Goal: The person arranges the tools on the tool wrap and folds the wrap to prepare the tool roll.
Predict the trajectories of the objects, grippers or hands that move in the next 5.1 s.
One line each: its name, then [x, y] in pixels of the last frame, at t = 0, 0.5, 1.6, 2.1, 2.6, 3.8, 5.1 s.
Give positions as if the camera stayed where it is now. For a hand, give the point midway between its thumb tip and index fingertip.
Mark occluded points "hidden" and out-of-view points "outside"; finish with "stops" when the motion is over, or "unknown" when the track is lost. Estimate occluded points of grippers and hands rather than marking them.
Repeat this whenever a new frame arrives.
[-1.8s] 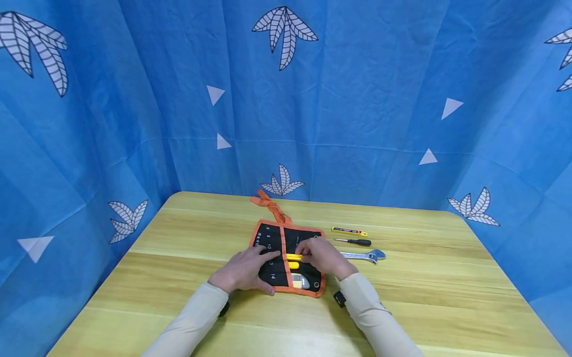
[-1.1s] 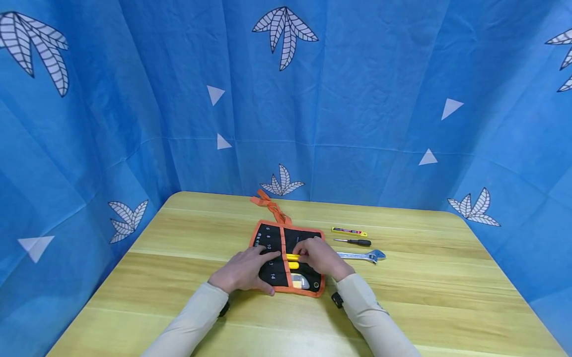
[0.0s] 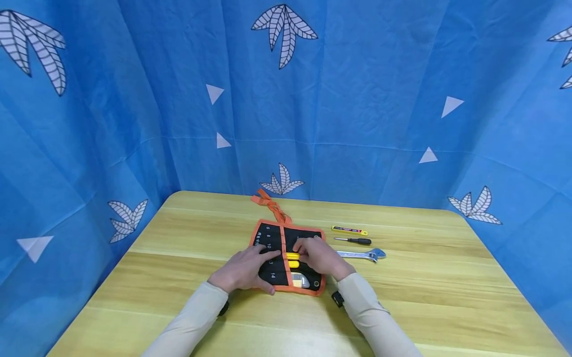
right hand: [298, 255] [299, 256] [300, 254] [313, 251] [330, 249] [360, 245] [370, 258]

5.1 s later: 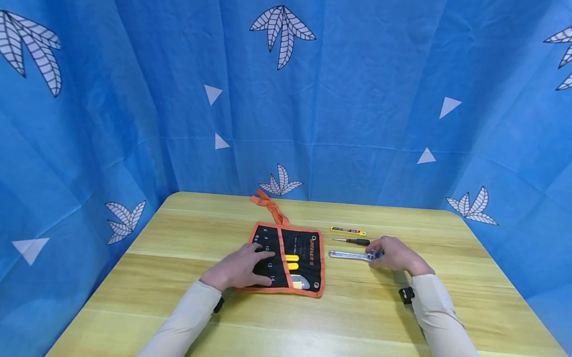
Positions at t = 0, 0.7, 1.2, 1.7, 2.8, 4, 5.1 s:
silver adjustable wrench: [357, 256] [353, 247] [344, 243] [328, 246] [312, 249] [307, 252] [300, 253]
right hand: [368, 259] [366, 249] [356, 246] [340, 247] [326, 249] [321, 249] [313, 250]

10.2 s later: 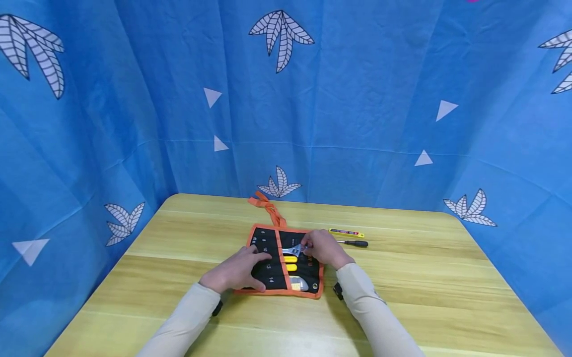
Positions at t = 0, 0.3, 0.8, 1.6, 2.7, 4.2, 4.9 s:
right hand: [304, 248] [303, 248] [303, 248] [298, 250] [324, 241] [362, 244] [361, 245]

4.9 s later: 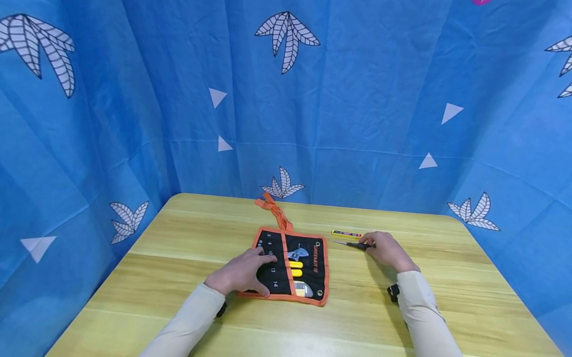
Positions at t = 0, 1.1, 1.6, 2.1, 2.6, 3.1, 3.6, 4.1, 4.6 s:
black-handled screwdriver: [353, 244] [345, 239] [333, 239] [324, 240] [314, 245] [309, 246] [306, 246] stops
right hand: [364, 247] [355, 240] [344, 239] [334, 241] [325, 245] [320, 245] [318, 245] [314, 245] [312, 245]

